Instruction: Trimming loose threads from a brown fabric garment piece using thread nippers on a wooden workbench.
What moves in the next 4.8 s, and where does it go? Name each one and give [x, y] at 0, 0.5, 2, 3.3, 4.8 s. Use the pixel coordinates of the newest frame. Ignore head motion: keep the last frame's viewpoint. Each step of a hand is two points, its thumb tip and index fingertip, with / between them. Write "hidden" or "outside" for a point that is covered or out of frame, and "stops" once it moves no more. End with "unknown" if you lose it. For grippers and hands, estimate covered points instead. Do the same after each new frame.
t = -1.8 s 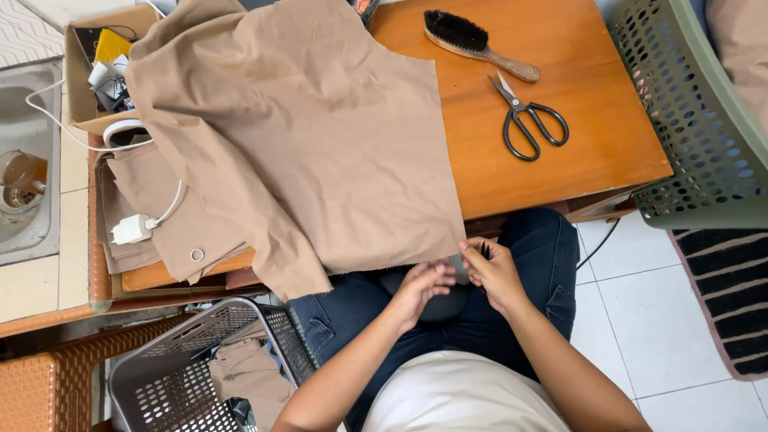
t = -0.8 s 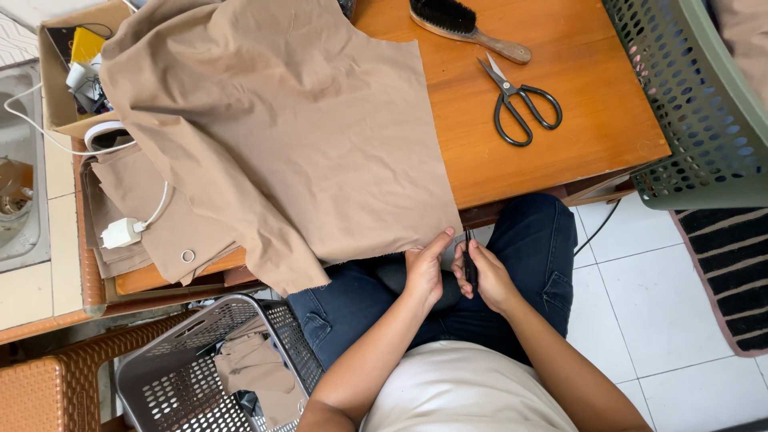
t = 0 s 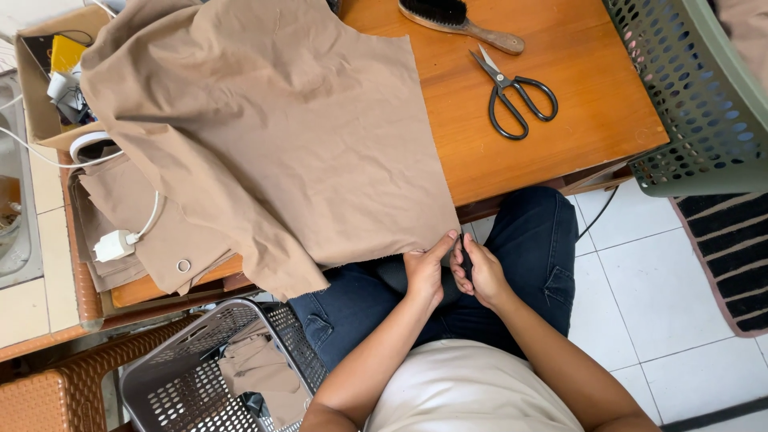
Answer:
small black thread nippers: [466, 258] [465, 256] [464, 253] [528, 211] [463, 250]
right hand: [466, 232]/[458, 260] [466, 231]/[459, 261] [465, 229]/[459, 259] [519, 212]/[518, 213] [467, 227]/[454, 255]

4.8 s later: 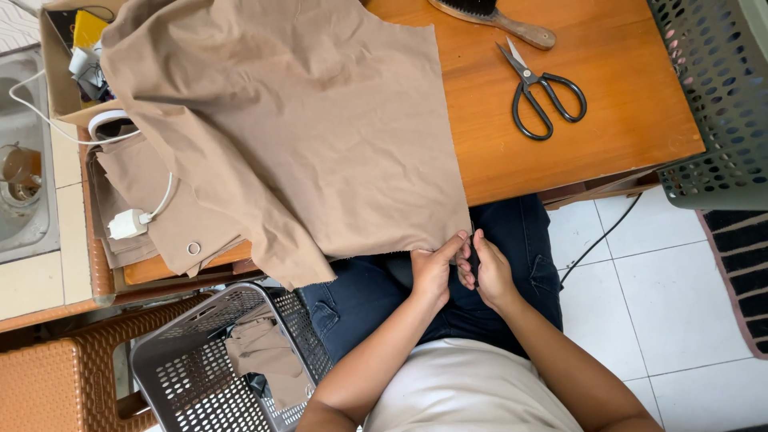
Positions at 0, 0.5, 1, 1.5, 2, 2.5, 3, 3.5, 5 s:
large brown fabric piece: [292, 118] [291, 120] [292, 120] [292, 121] [289, 123] [289, 122] [293, 120] [283, 125] [264, 146]
small black thread nippers: [474, 252] [476, 255] [476, 256] [475, 256] [475, 251] [474, 251] [481, 224] [473, 227] [443, 147]
left hand: [474, 232]/[469, 248] [474, 235]/[465, 242] [473, 236]/[462, 236] [472, 238]/[458, 230] [474, 238]/[473, 248] [473, 237]/[471, 242] [427, 232]/[427, 223] [361, 171]/[337, 140] [131, 186]/[102, 175]
right hand: [480, 229]/[465, 256] [479, 229]/[470, 258] [479, 228]/[471, 258] [480, 229]/[472, 259] [477, 222]/[471, 253] [477, 222]/[469, 254] [475, 219]/[463, 227] [452, 221]/[457, 227] [446, 154]/[458, 156]

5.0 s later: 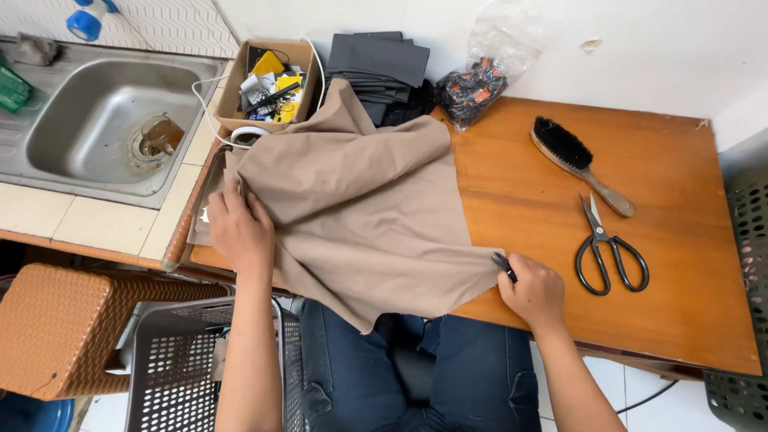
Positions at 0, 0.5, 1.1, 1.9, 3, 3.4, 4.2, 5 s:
small black thread nippers: [504, 265] [503, 317] [499, 343] [484, 360] [480, 372] stops
left hand: [249, 197]/[236, 181] [476, 361]/[481, 367] [445, 333]/[446, 313] [474, 337]/[456, 331] [476, 332]/[463, 345] stops
right hand: [504, 272]/[515, 279] [488, 309]/[496, 322] [482, 339]/[480, 347] [488, 347]/[471, 361] [484, 344]/[473, 370] stops

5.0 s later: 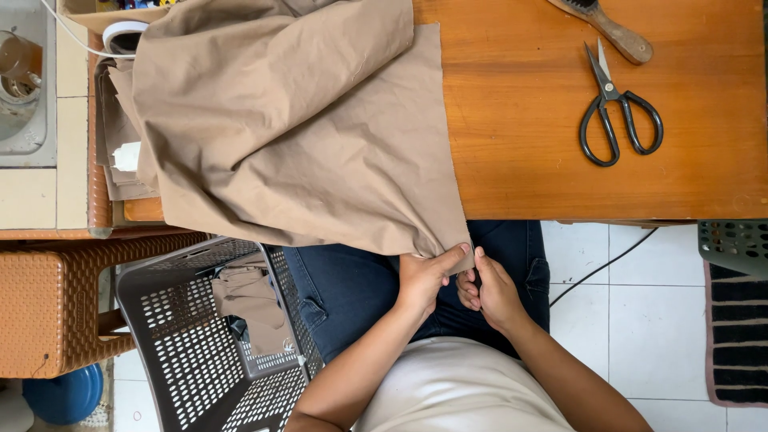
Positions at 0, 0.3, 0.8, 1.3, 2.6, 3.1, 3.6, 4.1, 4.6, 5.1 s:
left hand: [474, 237]/[456, 259] [480, 240]/[463, 260] [475, 245]/[460, 254] [477, 246]/[460, 249] [464, 244]/[445, 239] [465, 246]/[445, 238] [467, 247]/[449, 242] [466, 248]/[448, 242] [467, 251]/[449, 245] [468, 252]/[451, 248]

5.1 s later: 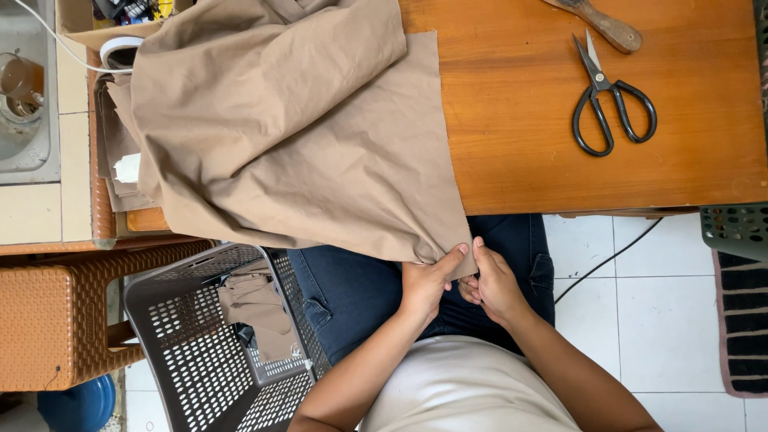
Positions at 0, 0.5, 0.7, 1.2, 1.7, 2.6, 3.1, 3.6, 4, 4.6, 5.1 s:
large brown fabric piece: [305, 130] [305, 129] [305, 129] [305, 129] [304, 131] [302, 137] [302, 135] [302, 133] [303, 133] [310, 140] [329, 158]
small black thread nippers: [478, 274] [480, 271] [479, 271] [479, 267] [476, 265] hidden hidden hidden hidden [496, 253] [518, 285]
left hand: [467, 245]/[450, 243] [468, 244]/[451, 243] [466, 246]/[451, 243] [467, 246]/[451, 241] [463, 241]/[448, 240] [467, 249]/[454, 243] [467, 247]/[454, 241] [464, 249]/[449, 241] [460, 246]/[451, 244] [423, 241]/[413, 253] [456, 108]/[440, 80]
right hand: [477, 238]/[460, 267] [478, 236]/[464, 266] [478, 236]/[464, 268] [478, 234]/[463, 265] [476, 232]/[462, 264] [476, 233]/[463, 265] [476, 236]/[464, 267] [475, 235]/[462, 265] [475, 235]/[459, 261] [469, 249]/[472, 234] [500, 289]/[498, 285]

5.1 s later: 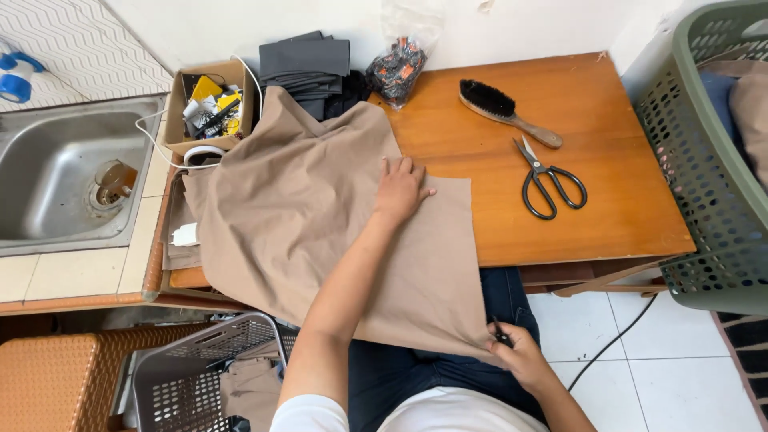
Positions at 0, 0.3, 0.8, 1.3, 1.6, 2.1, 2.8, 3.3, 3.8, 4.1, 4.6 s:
large brown fabric piece: [336, 228] [349, 239] [315, 265] [312, 268] [334, 256] [360, 252] [347, 249] [347, 255] [340, 255] [326, 251] [323, 254]
small black thread nippers: [502, 336] [536, 323] [524, 323] [523, 330] [556, 349] [542, 363] [522, 365] [543, 341] [504, 295] [413, 280] [409, 307]
left hand: [434, 190]/[421, 172] [403, 178]/[387, 189] [263, 235]/[270, 231] [282, 272]/[288, 276] [309, 239]/[315, 255] [377, 177]/[380, 186] [415, 278]/[433, 260] [482, 319]/[468, 309] [446, 318]/[427, 302] [409, 310]/[403, 300] [412, 315]/[407, 305]
right hand: [486, 341]/[484, 337] [519, 325]/[513, 317] [500, 320]/[496, 326] [498, 324]/[490, 334] [529, 339]/[524, 351] [514, 356]/[527, 370] [499, 350]/[498, 342] [514, 329]/[513, 321] [519, 309]/[479, 271] [427, 265]/[411, 288] [421, 272]/[443, 314]

